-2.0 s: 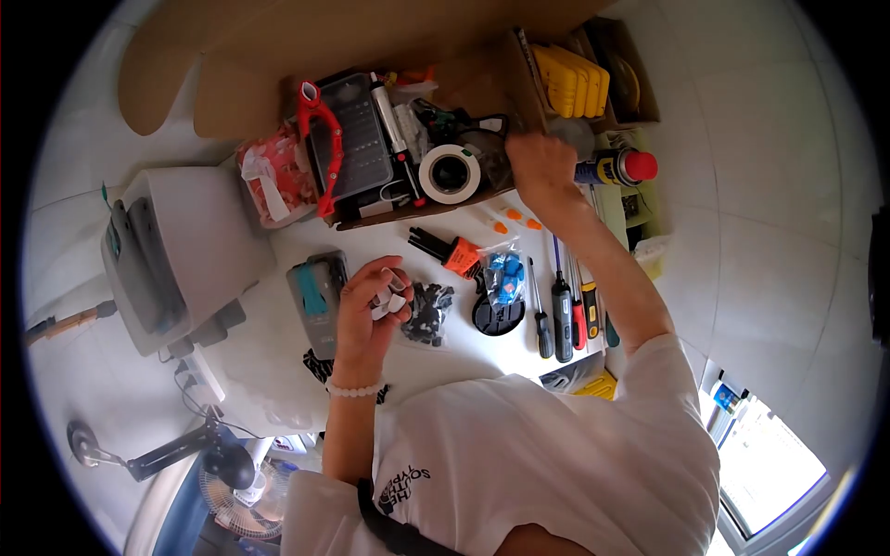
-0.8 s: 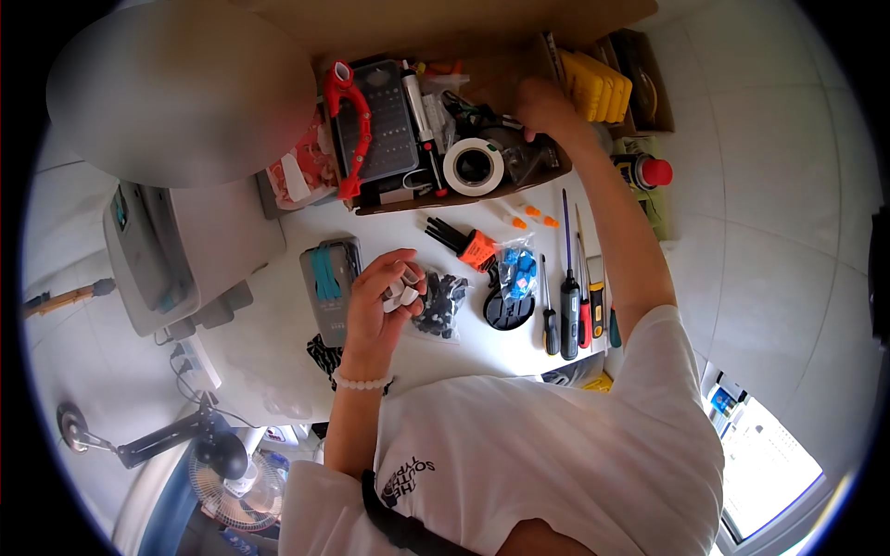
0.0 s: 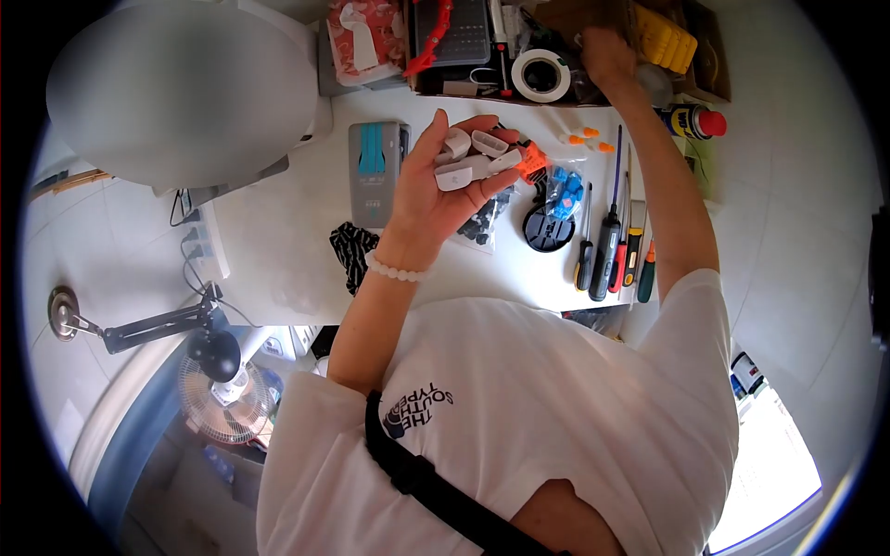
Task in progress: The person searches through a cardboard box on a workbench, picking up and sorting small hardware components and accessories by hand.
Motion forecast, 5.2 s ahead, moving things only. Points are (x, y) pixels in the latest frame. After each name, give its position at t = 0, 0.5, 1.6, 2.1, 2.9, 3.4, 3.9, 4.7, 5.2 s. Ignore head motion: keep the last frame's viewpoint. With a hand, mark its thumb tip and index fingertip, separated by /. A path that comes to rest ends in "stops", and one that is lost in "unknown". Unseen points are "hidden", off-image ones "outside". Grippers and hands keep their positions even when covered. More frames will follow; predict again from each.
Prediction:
handful of white plastic clips: (470, 158) (501, 191) hidden (464, 148) (464, 145) (460, 149) stops
clear bag of small tubes: (513, 28) (513, 28) (513, 28) (513, 28) (511, 19) (526, 11) (535, 5) (551, 50) (446, 7)
left hand: (437, 114)/(493, 121) (473, 140)/(525, 151) (455, 142)/(492, 140) (440, 114)/(475, 113) (445, 115)/(475, 114) (442, 118)/(471, 119) stops
right hand: (587, 41)/(590, 40) (564, 189)/(577, 164) (469, 217)/(473, 167) (583, 35)/(582, 33) outside outside outside (577, 34)/(575, 22) (460, 5)/outside

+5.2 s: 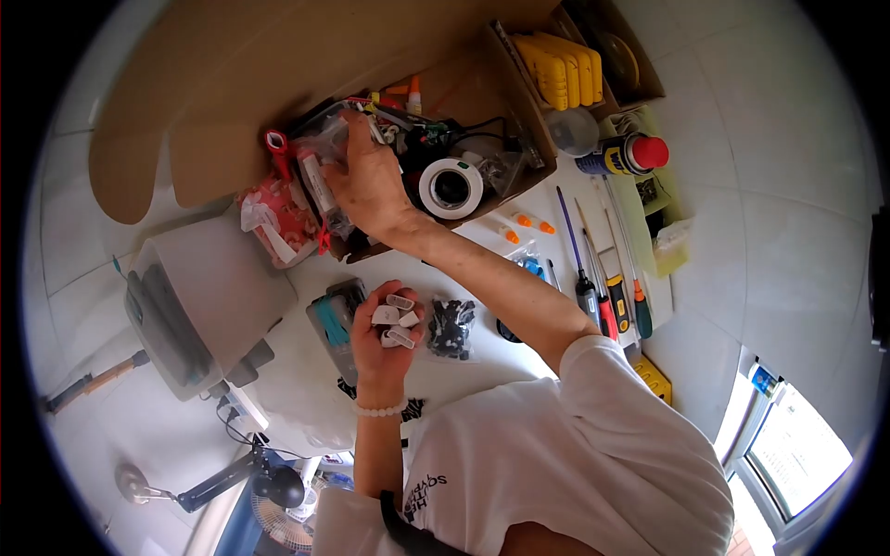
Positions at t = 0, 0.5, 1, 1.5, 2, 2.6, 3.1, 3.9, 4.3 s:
handful of white plastic clips: (396, 321) (397, 315) (397, 321) (398, 323) (388, 330) (389, 367) (396, 378) (402, 358) (405, 339)
clear bag of small tubes: (325, 167) (347, 171) stops
small orange-capped glue bottle: (414, 95) (414, 95) (414, 95) (414, 95) (413, 100) (535, 200) (564, 227) (530, 213) (527, 210)
left hand: (368, 294)/(394, 284) (370, 290)/(397, 278) (370, 295)/(395, 285) (370, 299)/(395, 289) (361, 306)/(383, 295) (361, 340)/(386, 331) (369, 354)/(393, 344) (376, 333)/(399, 323) (380, 314)/(401, 305)
right hand: (330, 171)/(348, 122) (375, 169)/(390, 137) (472, 92)/(468, 93) (429, 97)/(436, 87) (397, 86)/(418, 88) (541, 206)/(555, 212) (564, 235)/(571, 237) (546, 216)/(542, 210) (560, 217)/(551, 203)

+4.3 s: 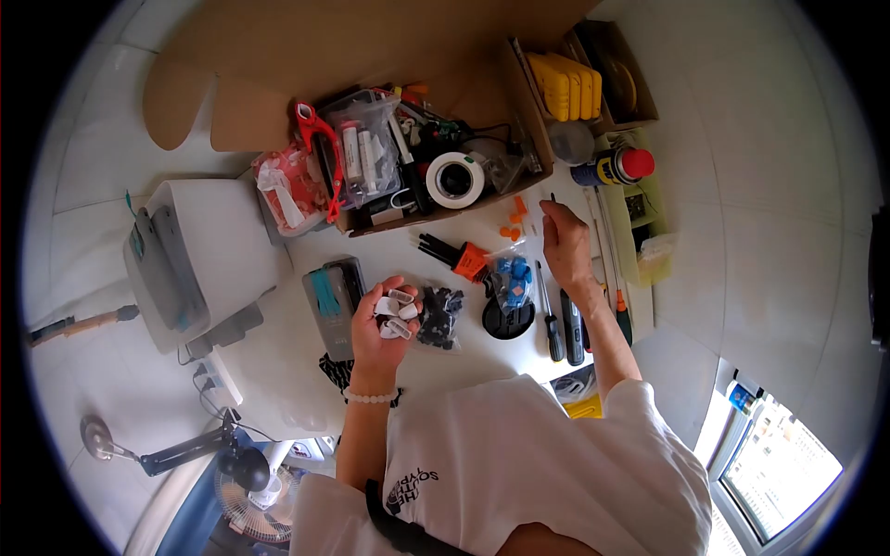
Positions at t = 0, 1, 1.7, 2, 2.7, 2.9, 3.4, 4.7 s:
handful of white plastic clips: (396, 313) (389, 299) (400, 309) (398, 303) (397, 290) stops
small orange-capped glue bottle: (414, 89) (440, 88) (535, 212) (535, 209) hidden hidden hidden hidden
left hand: (376, 286)/(397, 279) (368, 272)/(389, 267) (380, 282)/(401, 276) (377, 277)/(397, 272) (378, 266)/(398, 261) stops
right hand: (552, 217)/(545, 204) (453, 103)/(458, 99) (539, 219)/(544, 216) (544, 213)/(547, 211) (432, 113)/(427, 107) (444, 110)/(436, 106) (426, 104)/(418, 97) (474, 110)/(469, 106)

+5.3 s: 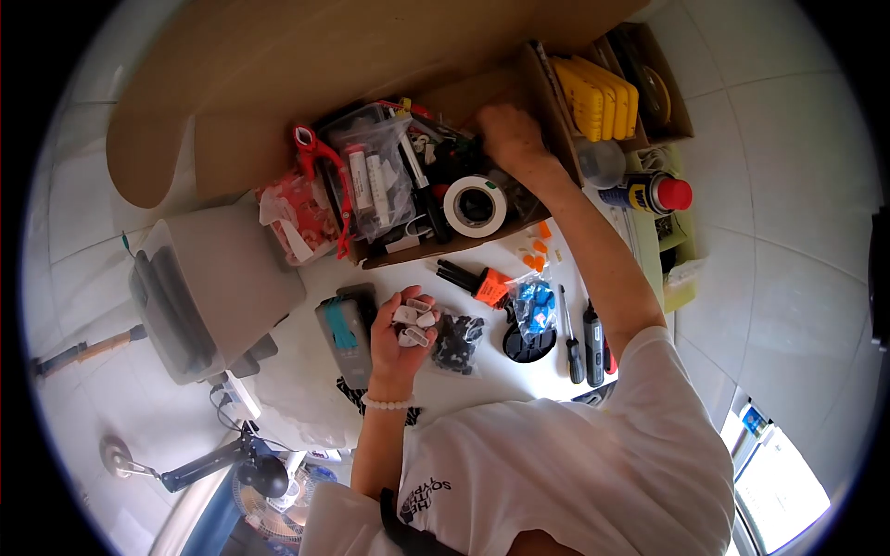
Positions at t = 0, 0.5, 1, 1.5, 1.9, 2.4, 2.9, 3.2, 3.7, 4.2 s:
handful of white plastic clips: (414, 322) (413, 333) (414, 339) (414, 335) (412, 335) (411, 335) (407, 344) stops
white twist tie: hidden (514, 130) (529, 160) (523, 181) (520, 194) (510, 216) (464, 245) (442, 259) (414, 277) (414, 277)
left hand: (393, 296)/(414, 290) (392, 307)/(412, 301) (392, 310)/(413, 304) (394, 309)/(415, 301) (392, 309)/(414, 302) (390, 309)/(411, 303) (387, 319)/(408, 313) (387, 328)/(410, 323) (392, 320)/(415, 316) (384, 322)/(408, 317)
right hand: (490, 137)/(488, 131) (521, 120)/(517, 114) (538, 149)/(533, 142) (530, 172)/(520, 162) (526, 183)/(508, 174) (517, 212)/(500, 202) (444, 287)/(442, 277) (432, 297)/(427, 289) (515, 130)/(501, 120) (491, 117)/(482, 117)

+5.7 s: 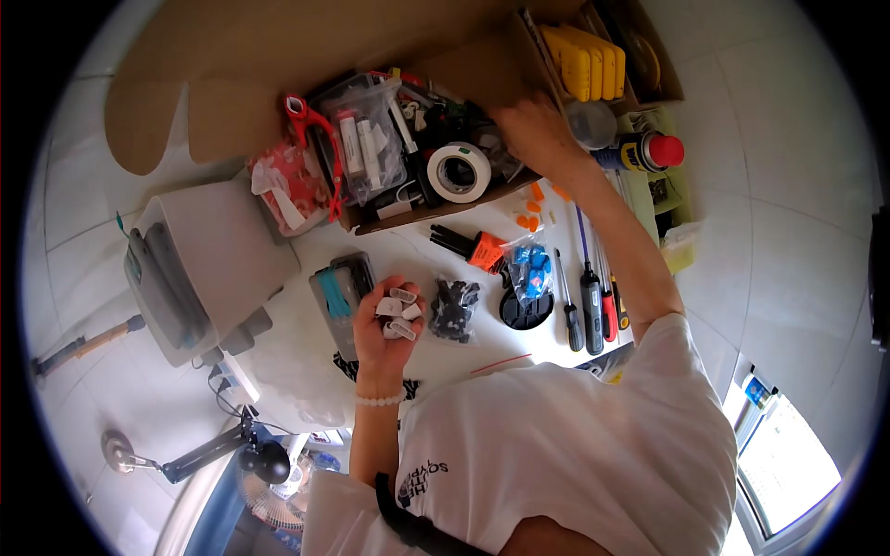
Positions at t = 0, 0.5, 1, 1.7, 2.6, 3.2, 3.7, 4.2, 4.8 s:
handful of white plastic clips: hidden (412, 302) (419, 292) (400, 312) (404, 340) (392, 375) (388, 378) (408, 389) (394, 380)
white tape roll: (459, 172) (448, 182) (440, 188) stops
slim translucent plastic case: hidden (493, 126) (487, 123) hidden (494, 178) (436, 306) (429, 325) (444, 333) hidden
small black block: hidden hidden hidden hidden (519, 169) (428, 299) (418, 320) (431, 328) hidden
right hand: (519, 133)/(501, 122) (491, 190)/(477, 160) (493, 154)/(491, 139) (484, 124)/(473, 106) (512, 220)/(514, 189) (445, 313)/(425, 302) (434, 327)/(405, 327) (447, 335)/(414, 329) (432, 278)/(438, 266)

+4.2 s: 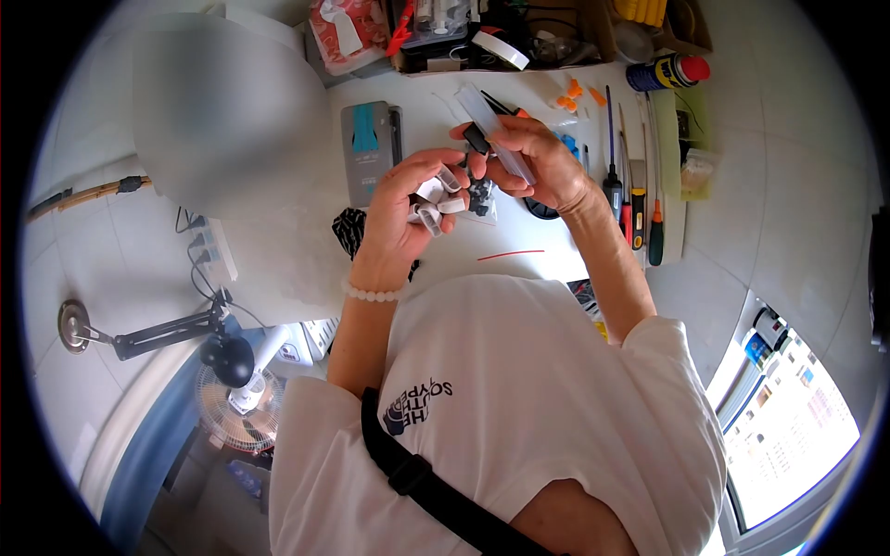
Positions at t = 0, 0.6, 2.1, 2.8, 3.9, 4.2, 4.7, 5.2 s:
handful of white plastic clips: (437, 199) (413, 211) (443, 165) (439, 165) (454, 137) (473, 136) (470, 142) (439, 147)
small black block: (477, 139) hidden (471, 111) stops
single white plastic clip: hidden hidden hidden hidden hidden (517, 54) (474, 115) (436, 123)
left hand: (430, 162)/(457, 157) (400, 178)/(422, 174) (430, 136)/(450, 132) (426, 136)/(449, 133) (433, 105)/(468, 102) (457, 101)/(491, 99) (459, 106)/(491, 110) (423, 119)/(454, 114)
right hand: (499, 134)/(460, 135) (471, 128)/(479, 119) (600, 50)/(597, 43) (580, 40)/(570, 29) (548, 37)/(546, 30) (521, 64)/(532, 53) (503, 112)/(507, 103) (553, 52)/(565, 26)

